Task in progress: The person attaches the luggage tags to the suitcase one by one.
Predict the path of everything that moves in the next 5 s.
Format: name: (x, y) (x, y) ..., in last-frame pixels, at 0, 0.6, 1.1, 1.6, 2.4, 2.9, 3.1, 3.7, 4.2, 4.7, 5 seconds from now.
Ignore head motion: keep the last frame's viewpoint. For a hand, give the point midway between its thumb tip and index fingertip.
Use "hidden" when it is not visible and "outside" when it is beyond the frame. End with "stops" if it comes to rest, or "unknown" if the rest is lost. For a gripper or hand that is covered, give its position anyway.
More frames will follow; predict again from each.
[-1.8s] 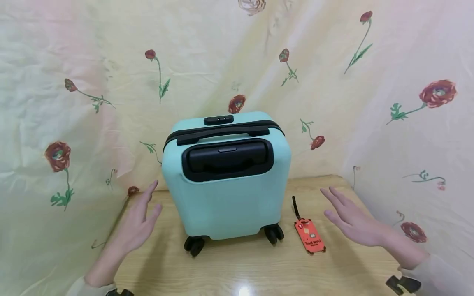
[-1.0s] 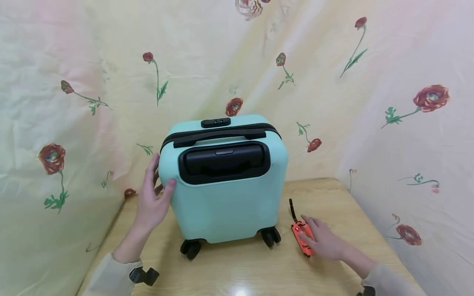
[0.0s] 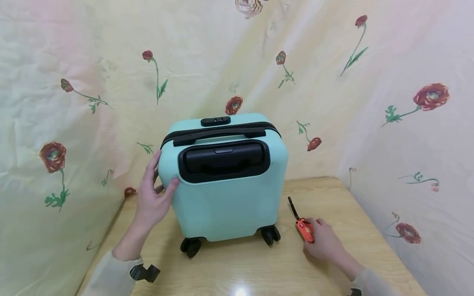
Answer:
orange luggage tag with black strap: (306, 231) (311, 226) (325, 211) (336, 187) (342, 158) (317, 152) (308, 148) (285, 135) (258, 138) (247, 140) (244, 142)
right hand: (314, 231) (318, 227) (331, 212) (339, 187) (345, 158) (322, 151) (315, 148) (287, 132) (267, 136) (254, 142) (250, 144)

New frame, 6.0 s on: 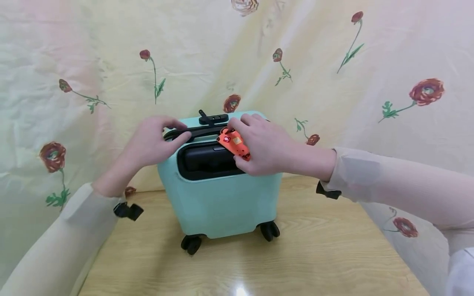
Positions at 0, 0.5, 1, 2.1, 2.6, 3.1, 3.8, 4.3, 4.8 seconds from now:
orange luggage tag with black strap: (236, 145) (235, 153) (234, 159) (224, 153) (224, 152) (224, 154) (223, 156) stops
left hand: (195, 133) (217, 124) (223, 122) (225, 120) (226, 122) stops
right hand: (240, 145) (239, 142) (237, 140) (233, 120) (233, 119) (235, 115) (234, 118) (233, 120) (231, 123)

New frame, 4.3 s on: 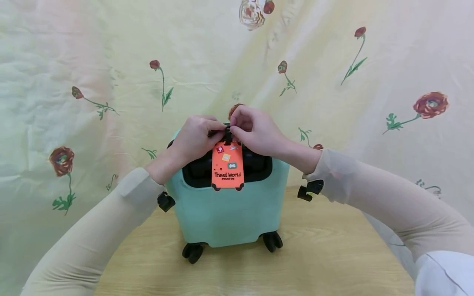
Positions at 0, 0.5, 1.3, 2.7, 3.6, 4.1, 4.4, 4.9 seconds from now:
orange luggage tag with black strap: (227, 165) (230, 165) (229, 164) (229, 163) (229, 162) (235, 161) stops

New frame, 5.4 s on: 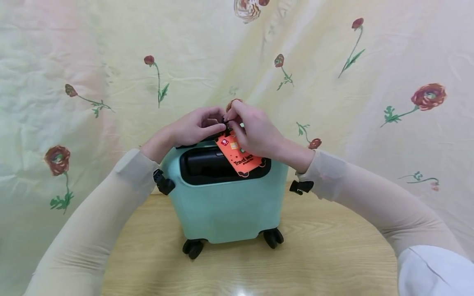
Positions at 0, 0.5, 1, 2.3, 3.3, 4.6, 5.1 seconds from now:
orange luggage tag with black strap: (239, 154) (238, 154) (237, 156) (236, 156) (231, 158) (228, 159) (227, 159)

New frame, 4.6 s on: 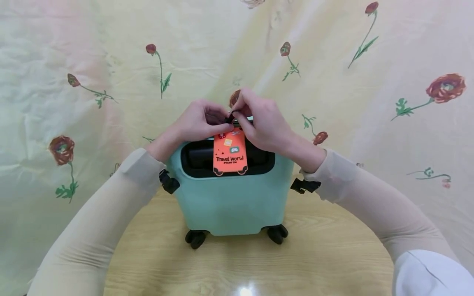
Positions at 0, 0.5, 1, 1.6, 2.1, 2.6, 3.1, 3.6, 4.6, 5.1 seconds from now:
right hand: (242, 112) (240, 108) (231, 120) stops

